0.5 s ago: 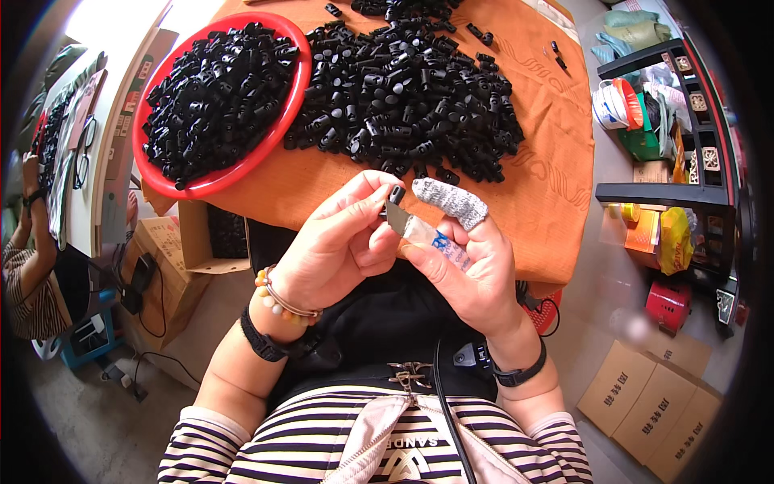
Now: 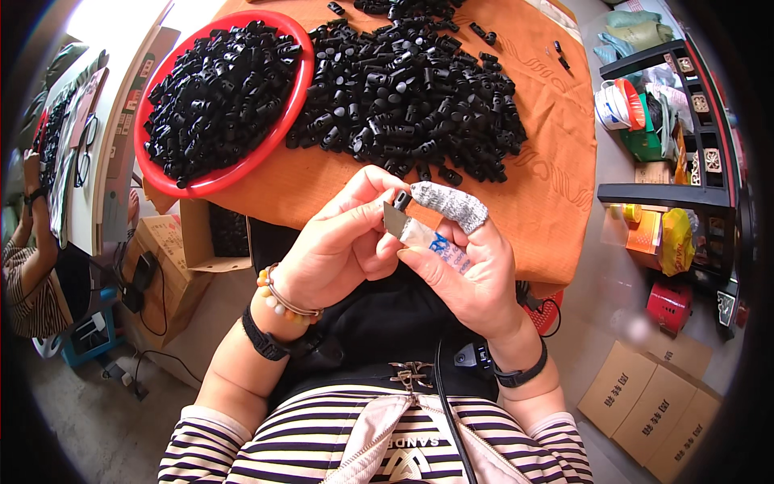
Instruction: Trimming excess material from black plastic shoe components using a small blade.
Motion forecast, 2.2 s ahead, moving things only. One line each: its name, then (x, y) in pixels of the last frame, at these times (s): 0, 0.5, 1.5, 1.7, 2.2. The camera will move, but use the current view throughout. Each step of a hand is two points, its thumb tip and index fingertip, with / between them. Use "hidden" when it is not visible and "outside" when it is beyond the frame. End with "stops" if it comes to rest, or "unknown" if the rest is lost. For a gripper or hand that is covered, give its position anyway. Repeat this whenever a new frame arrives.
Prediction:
small blade with tape-wrapped handle: (422, 236) (418, 237) (433, 196) (443, 191) (437, 197)
small black plastic shoe component: (399, 203) (397, 207) (400, 226) (401, 211) (402, 229)
left hand: (380, 197)/(399, 191) (378, 199)/(396, 190) (394, 202)/(413, 207) (389, 200)/(406, 201) (393, 207)/(413, 208)
right hand: (415, 252)/(419, 196) (413, 255)/(416, 200) (414, 209)/(429, 160) (440, 202)/(444, 161) (416, 209)/(431, 161)

